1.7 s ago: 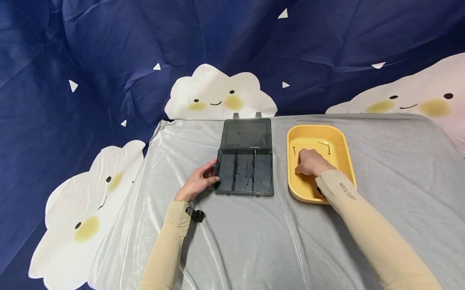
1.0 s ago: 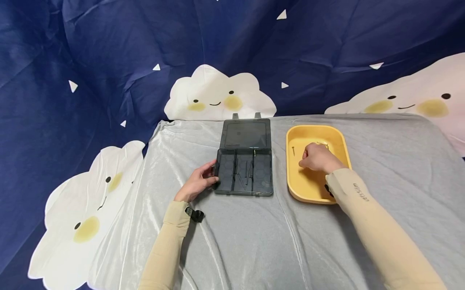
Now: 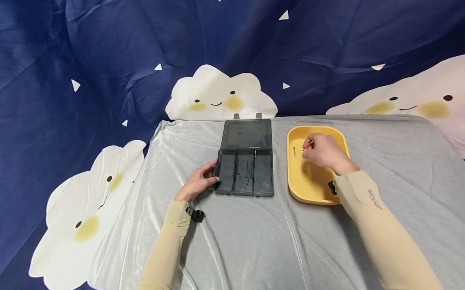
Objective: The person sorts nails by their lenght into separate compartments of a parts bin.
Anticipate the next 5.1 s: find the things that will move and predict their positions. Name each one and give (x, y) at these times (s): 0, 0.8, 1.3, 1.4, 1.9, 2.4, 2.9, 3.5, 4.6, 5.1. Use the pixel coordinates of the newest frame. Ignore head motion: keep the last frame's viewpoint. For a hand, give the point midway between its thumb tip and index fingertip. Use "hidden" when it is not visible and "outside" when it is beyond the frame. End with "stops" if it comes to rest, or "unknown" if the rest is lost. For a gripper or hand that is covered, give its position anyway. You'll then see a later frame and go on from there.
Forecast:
small brass nail: (304, 150) (280, 147) (267, 155) (265, 157) (263, 163) (256, 168) stops
right hand: (311, 152) (286, 147) (272, 155) (273, 156) (271, 161) (275, 154) (296, 135) (304, 143) (299, 154) (304, 159)

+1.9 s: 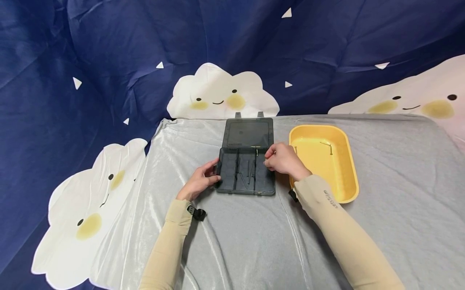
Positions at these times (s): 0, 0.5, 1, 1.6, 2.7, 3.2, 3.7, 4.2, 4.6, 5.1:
small brass nail: (296, 150) (296, 150) (296, 150) (296, 150) hidden hidden hidden (300, 165) (303, 165) (307, 159)
right hand: (272, 160) (277, 153) (299, 134) (307, 142) (301, 153) (306, 159) (307, 161) (306, 162) (310, 162) (314, 156)

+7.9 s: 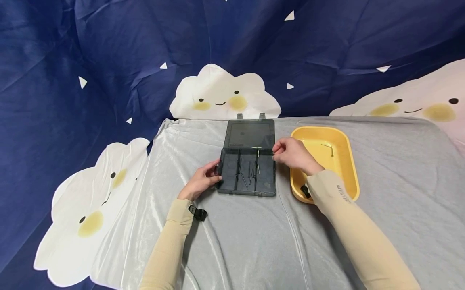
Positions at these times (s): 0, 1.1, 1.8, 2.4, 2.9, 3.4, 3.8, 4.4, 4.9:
small brass nail: (274, 155) (271, 169) stops
small brass nail: (326, 145) (326, 145) hidden hidden hidden hidden hidden (313, 162) (312, 160)
right hand: (280, 156) (286, 147) (314, 140) (324, 150) (328, 152) (328, 152) (324, 159) stops

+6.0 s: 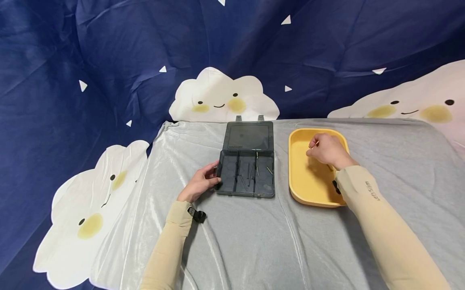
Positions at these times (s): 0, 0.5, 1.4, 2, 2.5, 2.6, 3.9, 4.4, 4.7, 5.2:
small brass nail: (308, 153) (302, 148) (281, 156) (269, 165) (267, 174) (267, 176) (260, 180) stops
right hand: (315, 151) (309, 147) (290, 155) (278, 167) (276, 173) (276, 174) (285, 161) (312, 152) (326, 156) (331, 161)

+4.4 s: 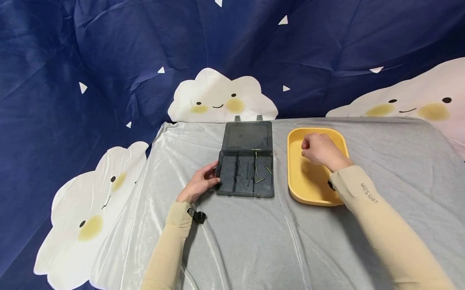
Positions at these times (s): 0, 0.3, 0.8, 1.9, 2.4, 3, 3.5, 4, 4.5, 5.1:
small brass nail: hidden hidden hidden hidden hidden (314, 172) (314, 163) (304, 154) (277, 168) (262, 186)
right hand: (310, 152) (325, 156) (330, 161) (328, 168) (327, 170) (324, 169) (322, 161) (313, 151) (285, 165) (271, 182)

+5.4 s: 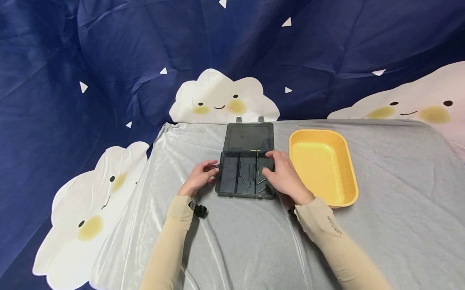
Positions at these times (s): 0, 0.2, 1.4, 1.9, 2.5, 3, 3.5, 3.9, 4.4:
left hand: (224, 165) (221, 159) (227, 149) (227, 146) (222, 149) (229, 183) (236, 190) stops
right hand: (270, 163) (272, 155) (277, 146) (279, 137) (275, 146) (268, 184) (264, 191) stops

